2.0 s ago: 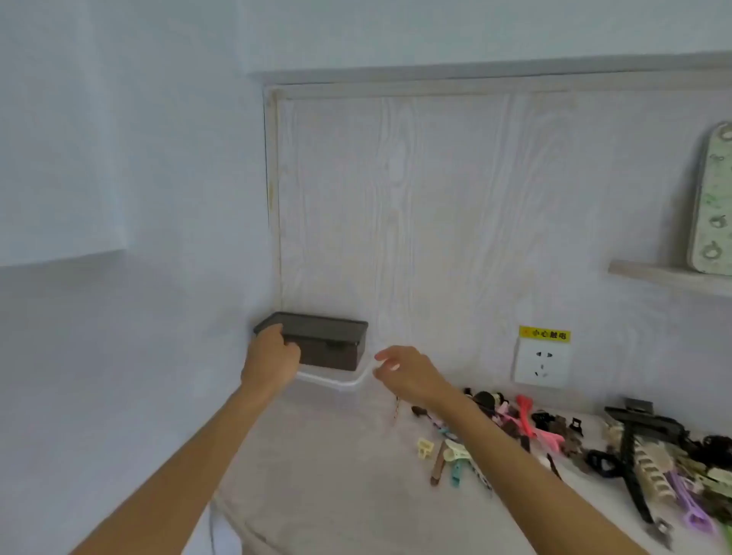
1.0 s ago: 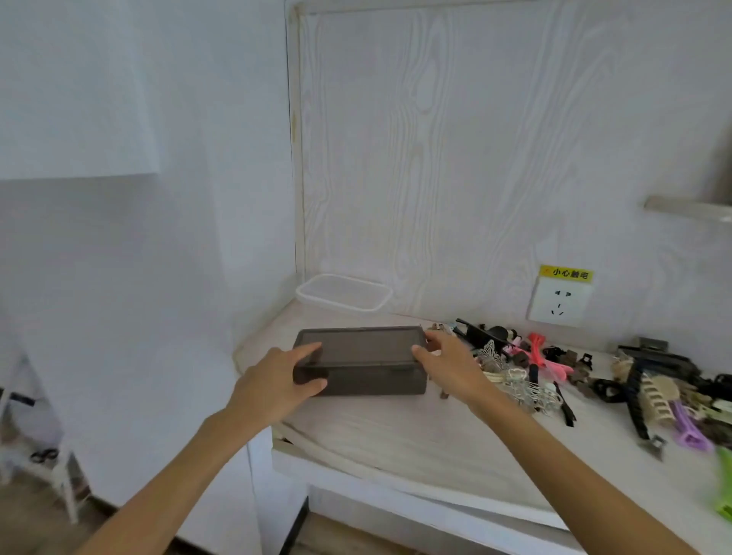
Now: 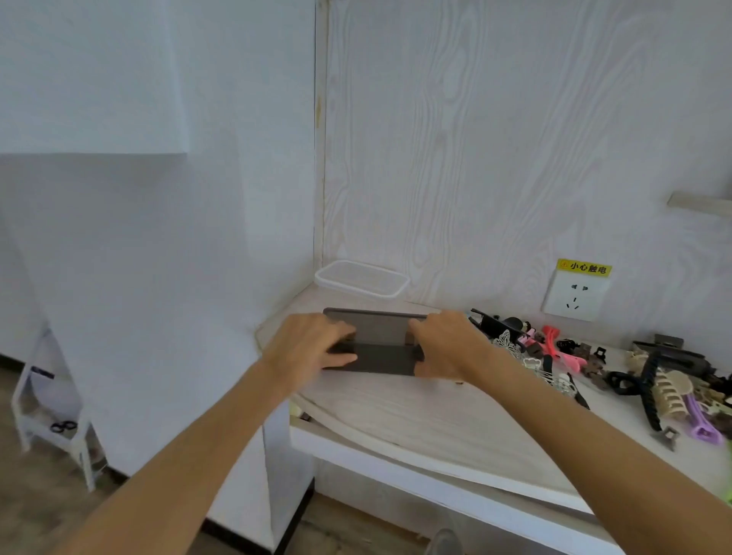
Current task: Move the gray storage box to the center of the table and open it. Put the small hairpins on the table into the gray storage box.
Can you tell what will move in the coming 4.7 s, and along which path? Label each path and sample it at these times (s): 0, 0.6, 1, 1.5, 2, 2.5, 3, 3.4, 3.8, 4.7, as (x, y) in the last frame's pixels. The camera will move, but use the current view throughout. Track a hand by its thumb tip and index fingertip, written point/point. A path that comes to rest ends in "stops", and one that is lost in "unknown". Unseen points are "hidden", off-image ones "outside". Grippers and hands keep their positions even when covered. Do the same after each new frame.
gray storage box: (375, 342) (379, 346) (366, 343) (397, 331) (378, 334) (359, 335) (362, 329) stops
small cream claw clip: (451, 356) (451, 356) (451, 356) (451, 356) (451, 356) (451, 356) (451, 356) (431, 332) (411, 307) hidden
left hand: (355, 360)/(351, 334) (359, 367)/(345, 319) (363, 371)/(347, 318) (355, 372)/(339, 322) (343, 366)/(329, 316) (363, 359)/(307, 280) (459, 332)/(464, 322) (451, 336)/(454, 331) (427, 310)/(426, 306) (404, 331)/(384, 352)
right hand: (414, 356)/(421, 335) (416, 353)/(423, 329) (368, 356)/(361, 315) (348, 343)/(351, 330) (386, 255)/(394, 236) (442, 292)/(434, 280) (489, 352)/(472, 351) (467, 311)/(454, 301) (454, 327)/(439, 324) (435, 329)/(426, 327)

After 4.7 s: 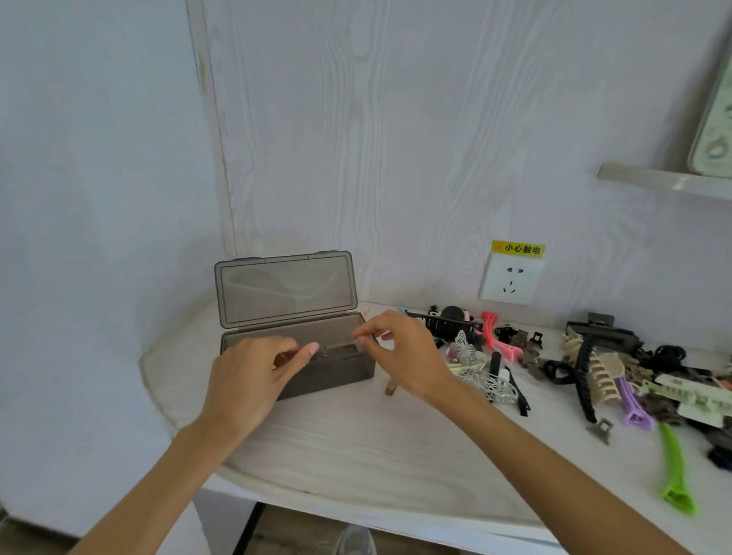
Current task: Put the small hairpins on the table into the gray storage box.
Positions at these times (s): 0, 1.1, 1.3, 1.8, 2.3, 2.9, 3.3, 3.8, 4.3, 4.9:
bunch of small black and brown clips: hidden (522, 334) (522, 334) (507, 340) (498, 307) (346, 340) (246, 361) hidden hidden hidden
bunch of small brown clips: hidden (537, 355) (537, 355) (537, 359) (552, 326) (308, 351) (308, 351) hidden hidden hidden
bunch of small black clips: hidden hidden hidden hidden (500, 333) (500, 333) (500, 333) (500, 333) (511, 357) (512, 361)
left hand: (316, 347)/(299, 370) (484, 324)/(480, 317) (510, 319)/(522, 306) (514, 347)/(512, 336) (497, 315)/(494, 303) (294, 319)/(299, 309) (455, 326)/(476, 317) (505, 333)/(513, 312) (511, 351)/(517, 342) (530, 376)/(519, 352)
right hand: (358, 335)/(349, 333) (551, 361)/(543, 325) (555, 347)/(544, 318) (532, 362)/(529, 351) (549, 326)/(549, 313) (343, 322)/(328, 304) (534, 334)/(525, 326) (525, 366)/(514, 327) (545, 369)/(547, 330) (528, 369)/(520, 347)

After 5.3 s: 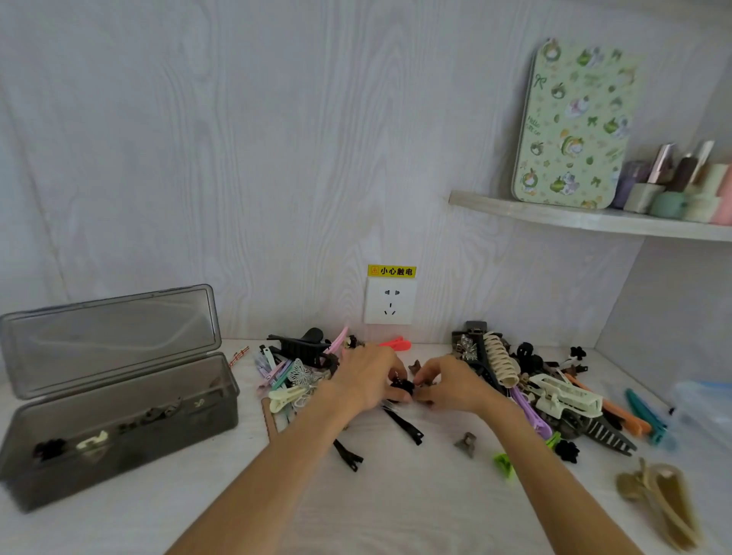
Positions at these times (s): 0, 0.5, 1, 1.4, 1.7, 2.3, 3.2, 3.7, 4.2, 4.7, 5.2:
small brown claw clip: (467, 444) (467, 444) (467, 444) (467, 444) (467, 444) (452, 414) hidden hidden hidden hidden hidden
bunch of small black clips: (401, 387) (279, 339) (105, 425) (105, 425) (105, 425) (105, 425) hidden hidden hidden hidden hidden
bunch of small brown clips: (421, 378) (427, 364) (168, 400) (168, 400) (168, 400) (168, 400) hidden hidden hidden hidden hidden
small brown claw clip: hidden hidden (405, 373) (422, 379) (433, 384) hidden hidden hidden hidden hidden hidden
bunch of small cream and dark clips: hidden hidden hidden hidden hidden hidden hidden hidden hidden (354, 350) (381, 350)
large black claw clip: (300, 346) (300, 346) (300, 346) (300, 346) (300, 346) (300, 346) (300, 346) (300, 346) (300, 346) (297, 326) (258, 337)
left hand: (413, 397)/(404, 378) (289, 350)/(287, 336) (124, 385)/(134, 356) (350, 393)/(369, 376) (423, 431)/(440, 409) (354, 415)/(379, 390) (189, 405)/(174, 390) (181, 327)/(167, 283) (291, 343)/(313, 311) (284, 326)/(294, 310) (333, 358)/(337, 344)
right hand: (413, 395)/(415, 393) (411, 372)/(414, 361) (169, 380)/(160, 357) (412, 361)/(397, 350) (429, 390)/(420, 383) (433, 425)/(431, 423) (341, 407)/(326, 397) (330, 438)/(329, 426) (360, 336)/(363, 329) (343, 355)/(348, 342) (377, 363)/(372, 352)

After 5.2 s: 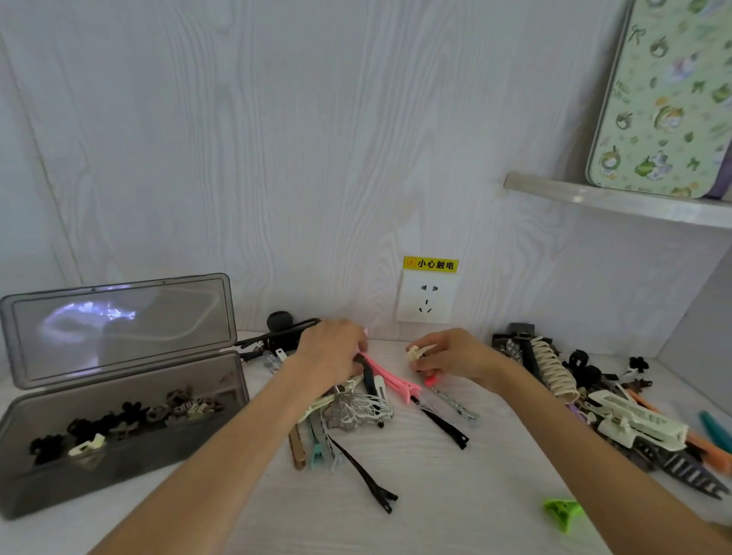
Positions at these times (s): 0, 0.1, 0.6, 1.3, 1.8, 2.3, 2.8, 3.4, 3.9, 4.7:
bunch of small cream and dark clips: (416, 354) (422, 349) (369, 346) hidden hidden hidden hidden hidden hidden hidden
large black claw clip: (280, 334) (280, 334) (280, 334) (280, 334) (310, 334) (405, 334) (413, 352) (428, 351) (424, 353) (445, 351)
left hand: (364, 360)/(368, 344) (364, 361)/(368, 348) (277, 347)/(290, 327) (219, 365)/(236, 344) (285, 339)/(292, 328) (381, 335)/(393, 325) (395, 357)/(371, 355) (426, 361)/(388, 358) (396, 338)/(391, 329) (150, 375)/(161, 338)
right hand: (413, 368)/(406, 354) (415, 351)/(410, 347) (370, 339)/(352, 338) (334, 329)/(317, 322) (341, 347)/(332, 332) (428, 346)/(429, 344) (425, 341)/(414, 337) (430, 354)/(423, 348) (429, 350)/(427, 347) (270, 357)/(248, 346)

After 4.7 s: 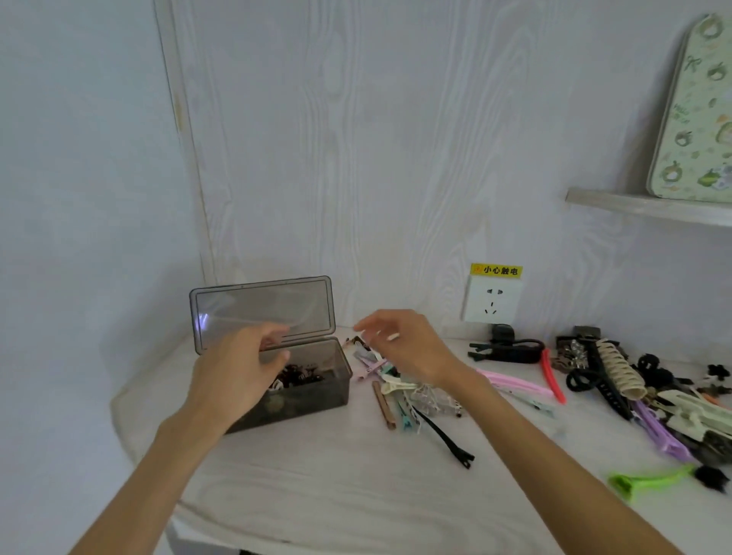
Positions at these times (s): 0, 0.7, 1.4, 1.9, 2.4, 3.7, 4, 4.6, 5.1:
small black flower clip: (711, 477) (711, 477) (711, 477) (711, 477) (711, 477) (711, 477) (699, 475) (645, 356) hidden
large black claw clip: (507, 349) (507, 349) (507, 349) (534, 352) (475, 339) stops
silver butterfly claw clip: (432, 399) (461, 377) (470, 385) stops
long pale yellow hair clip: (397, 386) (430, 388) (436, 394) stops
large beige toothed claw clip: (620, 368) (620, 368) (620, 368) (620, 368) (612, 376) (519, 366) (526, 360) (543, 346) (543, 346)
cream rectangular claw clip: (698, 414) (698, 414) (698, 414) (698, 414) (698, 411) (589, 395) stops
left hand: (289, 347)/(293, 322) (412, 383)/(419, 371) (389, 398)/(402, 385) (531, 350)/(554, 329) (602, 358)/(616, 352) (598, 377)/(571, 370) (616, 342)/(600, 345) (488, 305)/(486, 305) (284, 329)/(285, 320)
right hand: (370, 339)/(353, 331) (464, 384)/(454, 363) (559, 413)/(531, 405) (630, 380)/(631, 359) (691, 420)/(698, 389) (729, 444)/(693, 440) (700, 488)/(678, 462) (628, 377)/(624, 358) (325, 346)/(318, 324)

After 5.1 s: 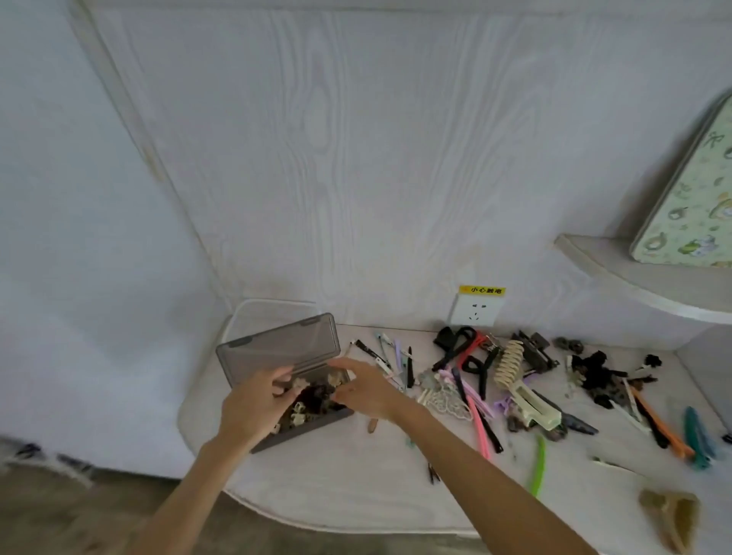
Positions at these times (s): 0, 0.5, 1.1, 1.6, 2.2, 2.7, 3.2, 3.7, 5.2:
gray storage box: (288, 380) (288, 380) (288, 380) (288, 380) (288, 380) (288, 380) (309, 383) (370, 359) (384, 358)
large dark gray claw clip: (570, 421) (570, 407) (571, 391) (599, 408) stops
small brown claw clip: (515, 423) (515, 423) (515, 423) (494, 411) (508, 410) (344, 397) hidden hidden hidden
left hand: (299, 383)/(297, 366) (506, 410)/(525, 402) (512, 428)/(506, 404) (504, 412)/(497, 396) (515, 410)/(515, 394) (356, 398)/(348, 384) (322, 424)/(331, 415) (413, 393)/(413, 371) (472, 401)/(468, 382)
right hand: (333, 392)/(324, 363) (568, 414)/(559, 412) (582, 406)/(583, 391) (518, 420)/(524, 392) (563, 430)/(553, 422) (387, 392)/(389, 381) (375, 403)/(348, 378) (471, 377)/(454, 372) (522, 420)/(507, 411)

